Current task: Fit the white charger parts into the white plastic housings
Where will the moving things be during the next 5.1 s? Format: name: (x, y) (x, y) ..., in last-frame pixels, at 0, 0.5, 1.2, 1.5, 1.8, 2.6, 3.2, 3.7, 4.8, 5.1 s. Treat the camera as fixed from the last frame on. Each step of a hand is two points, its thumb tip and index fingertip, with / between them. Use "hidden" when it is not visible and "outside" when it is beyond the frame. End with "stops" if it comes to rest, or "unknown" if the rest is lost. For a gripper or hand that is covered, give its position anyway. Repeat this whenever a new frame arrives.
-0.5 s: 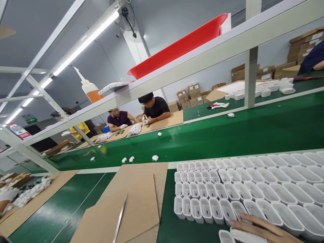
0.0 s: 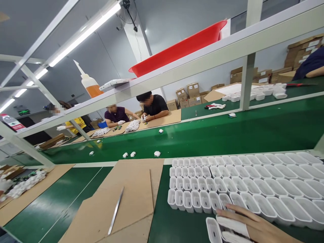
white plastic housing: (214, 231) (214, 231) (219, 230) (209, 225) (185, 190) (184, 204) (187, 204) (189, 203) (198, 206) (202, 206)
white charger part: (157, 154) (157, 154) (157, 154) (168, 157) (175, 152) (198, 193) (196, 188) (196, 188) (202, 194) (205, 200)

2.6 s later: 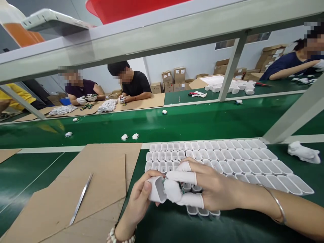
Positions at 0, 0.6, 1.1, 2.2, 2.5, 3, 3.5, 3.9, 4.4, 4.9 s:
white plastic housing: (156, 190) (159, 190) (161, 189) (170, 196) (173, 197) (201, 129) (212, 132) stops
white plastic housing: (192, 209) (192, 209) (192, 209) (192, 209) (191, 207) (190, 203) (190, 211) (168, 182) (169, 186) (171, 187)
white charger part: (172, 190) (170, 185) (170, 183) (175, 191) (179, 196) (202, 128) (212, 130) stops
white charger part: (135, 136) (135, 136) (135, 136) (135, 136) (135, 136) (135, 136) (181, 136) (179, 152) (184, 186) (183, 185)
left hand: (149, 181)/(164, 179) (153, 180)/(165, 173) (156, 181)/(167, 173) (161, 184)/(173, 177) (158, 181)/(172, 183) (199, 241)/(196, 214) (190, 218)/(187, 223) (169, 188)/(164, 172) (170, 192)/(172, 177) (172, 192)/(175, 178)
right hand: (180, 199)/(167, 178) (180, 194)/(167, 176) (179, 193)/(169, 177) (173, 200)/(158, 174) (171, 216)/(159, 189) (198, 131)/(194, 125) (180, 134)/(181, 130) (181, 156)/(176, 142) (188, 192)/(180, 184) (189, 187)/(194, 192)

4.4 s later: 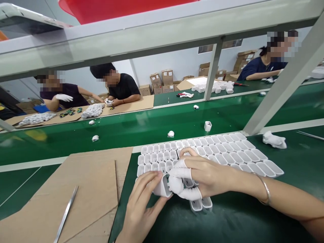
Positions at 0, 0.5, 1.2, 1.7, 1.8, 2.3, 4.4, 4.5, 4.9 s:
white plastic housing: (162, 186) (163, 186) (163, 188) (166, 192) (167, 191) (170, 192) (211, 125) stops
white plastic housing: (196, 205) (196, 205) (196, 205) hidden hidden hidden hidden hidden (172, 192)
white charger part: (175, 184) (173, 182) (170, 180) (170, 189) (171, 188) (175, 192) (211, 123) stops
white charger part: (171, 134) (171, 134) (171, 134) (171, 134) (171, 134) (171, 134) (233, 121) (228, 115) (198, 171)
left hand: (163, 192)/(164, 177) (166, 192)/(167, 177) (163, 194)/(160, 178) (166, 197)/(160, 181) (167, 197)/(161, 181) (167, 196)/(157, 185) unknown
right hand: (180, 189)/(172, 182) (181, 184)/(186, 188) (175, 197)/(174, 184) (172, 213)/(167, 193) (172, 213)/(172, 195) (174, 204)/(174, 195) (222, 119)/(222, 117) (218, 117)/(219, 115) (201, 181)/(187, 159)

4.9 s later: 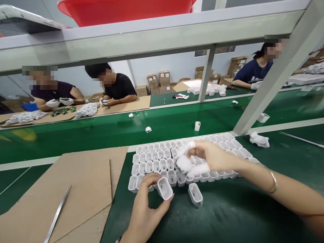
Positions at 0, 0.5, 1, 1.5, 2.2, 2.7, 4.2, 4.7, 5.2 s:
white plastic housing: (165, 188) (166, 187) (165, 186) (163, 186) (164, 184) (165, 180) (186, 148) (196, 125) (196, 125)
white plastic housing: (195, 194) (195, 194) (195, 194) (195, 194) (195, 194) (195, 194) (195, 194) (185, 193) (174, 192)
white charger part: (184, 163) (176, 176) (174, 174) (167, 174) (167, 177) (167, 173) (186, 147) (196, 123) (196, 123)
white charger part: (148, 129) (148, 129) (148, 129) (148, 129) (148, 129) (148, 129) (148, 129) (187, 123) (209, 119)
left hand: (166, 191)/(160, 178) (168, 193)/(164, 180) (168, 193)/(165, 180) (168, 193)/(163, 180) (167, 194)/(162, 182) (164, 191)/(159, 179) (177, 195)/(162, 179) unknown
right hand: (190, 175)/(179, 156) (179, 193)/(174, 181) (180, 192)/(170, 179) (178, 198)/(167, 183) (177, 215)/(162, 189) (174, 216)/(161, 183) (177, 158)/(175, 151) (189, 122)/(188, 119) (205, 119)/(206, 118)

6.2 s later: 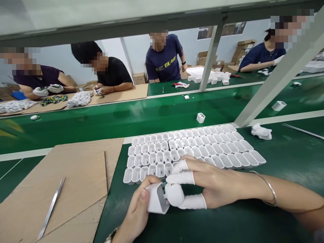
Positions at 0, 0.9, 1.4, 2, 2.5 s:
left hand: (144, 187)/(162, 192) (154, 182)/(163, 193) (148, 183)/(162, 190) (148, 185)/(161, 191) (149, 187)/(160, 194)
right hand: (181, 205)/(169, 190) (180, 204)/(184, 198) (178, 201)/(170, 189) (180, 201)/(172, 192) (178, 203)/(174, 198)

